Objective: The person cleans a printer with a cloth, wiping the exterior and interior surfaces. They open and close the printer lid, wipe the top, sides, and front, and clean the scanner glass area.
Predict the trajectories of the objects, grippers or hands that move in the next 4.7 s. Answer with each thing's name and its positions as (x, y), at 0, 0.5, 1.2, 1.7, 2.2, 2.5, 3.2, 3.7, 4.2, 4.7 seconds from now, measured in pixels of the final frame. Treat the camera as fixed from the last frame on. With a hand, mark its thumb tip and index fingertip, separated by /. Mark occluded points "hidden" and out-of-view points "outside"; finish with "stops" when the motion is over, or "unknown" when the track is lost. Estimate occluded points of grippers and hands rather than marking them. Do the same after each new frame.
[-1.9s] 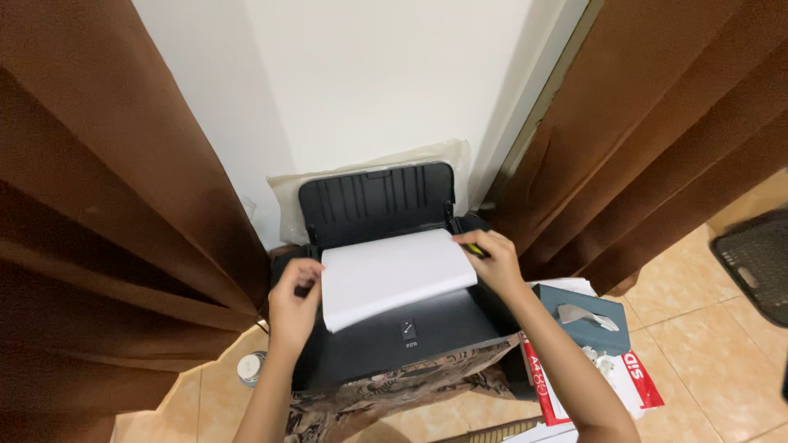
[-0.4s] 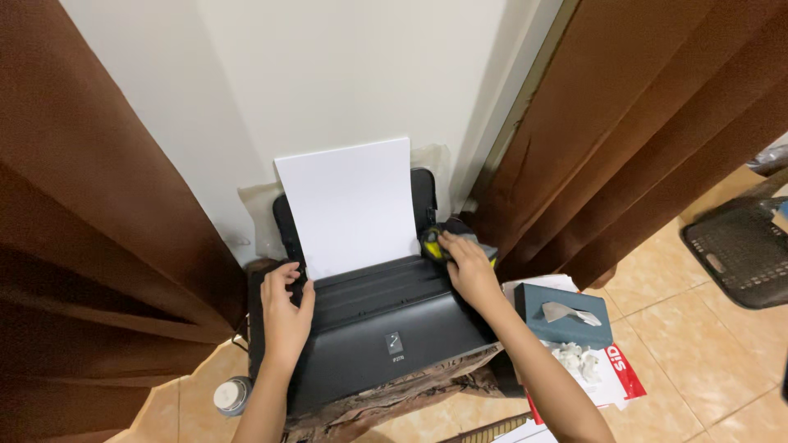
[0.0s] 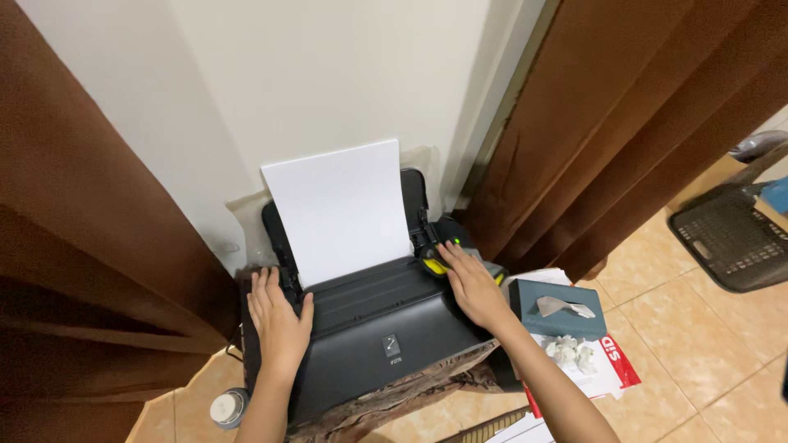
gray and yellow cleaning cloth: (461, 263) (454, 210) (444, 215) (485, 228) (279, 281) (282, 267) (307, 318) (306, 325) (316, 345) (344, 349)
left hand: (310, 294)/(272, 268) (309, 294)/(271, 269) (310, 292)/(269, 267) (313, 292)/(267, 268) (291, 324)/(260, 308) (288, 326)/(256, 310) (293, 347)/(276, 324) (299, 357)/(278, 345) (303, 378)/(294, 367) (338, 376)/(328, 366)
right hand: (451, 273)/(443, 246) (454, 214)/(453, 208) (442, 209)/(435, 219) (448, 217)/(455, 207) (259, 294)/(244, 278) (255, 274)/(255, 265) (344, 338)/(335, 326) outside outside outside

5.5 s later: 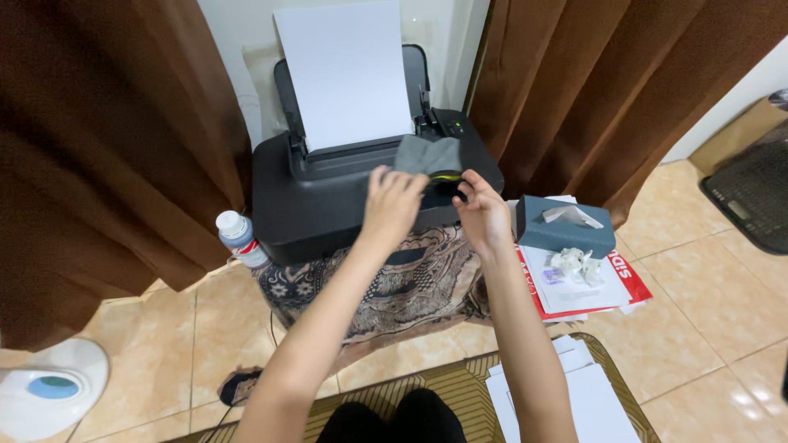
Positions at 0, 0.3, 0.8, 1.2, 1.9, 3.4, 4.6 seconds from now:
gray and yellow cleaning cloth: (428, 164) (433, 162) (451, 166) (385, 186) (470, 178) (452, 182) (365, 202)
left hand: (420, 196)/(424, 180) (416, 202)/(419, 182) (414, 204)/(417, 182) (298, 178)/(294, 167) (297, 178)/(287, 172) stops
right hand: (471, 202)/(465, 172) (475, 202)/(467, 173) (434, 172)/(429, 156) (361, 209)/(362, 180) (454, 200)/(449, 178) (422, 218)/(424, 179) (346, 241)/(341, 198)

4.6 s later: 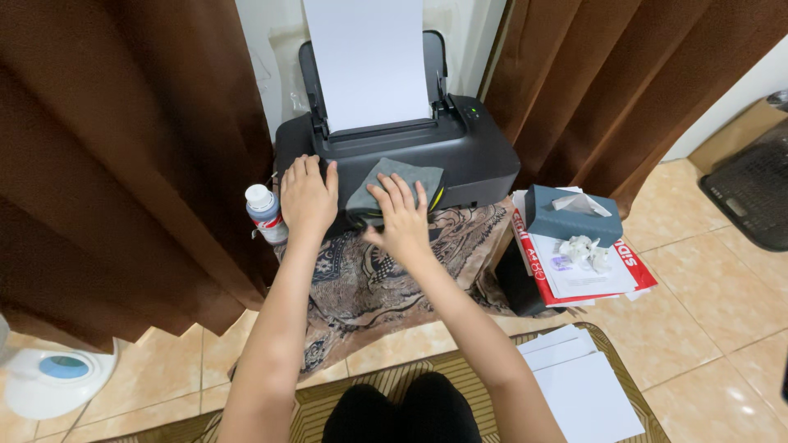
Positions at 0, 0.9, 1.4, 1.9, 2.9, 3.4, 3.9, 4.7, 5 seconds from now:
gray and yellow cleaning cloth: (394, 191) (462, 177) (511, 195) (491, 127) (456, 155) (385, 159) (392, 158) (398, 140) (394, 165)
left hand: (333, 164)/(316, 157) (331, 161)/(318, 155) (335, 163)/(319, 155) (340, 162)/(321, 154) (312, 169)/(301, 144) (312, 175)/(297, 141) (312, 171)/(296, 141) (360, 138)/(348, 120) (341, 158)/(323, 148)
right hand: (373, 228)/(372, 185) (442, 191)/(446, 169) (514, 202)/(525, 190) (495, 127)/(494, 108) (444, 156)/(437, 134) (367, 155)/(369, 142) (374, 158)/(375, 144) (412, 123)/(414, 103) (442, 139)/(442, 116)

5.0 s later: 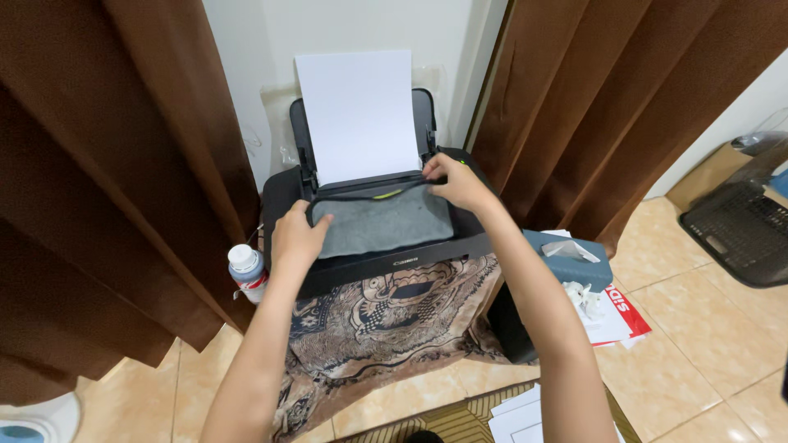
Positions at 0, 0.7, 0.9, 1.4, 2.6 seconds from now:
gray and yellow cleaning cloth: (380, 217) (384, 212) (408, 209) (429, 206) (345, 225)
left hand: (328, 213)/(310, 203) (365, 210)/(366, 198) (387, 206)/(390, 194) (414, 204)/(414, 193) (331, 221)/(326, 208)
right hand: (426, 190)/(425, 168) (391, 200)/(394, 196) (414, 194)/(418, 191) (434, 193)/(439, 189) (347, 218)/(345, 205)

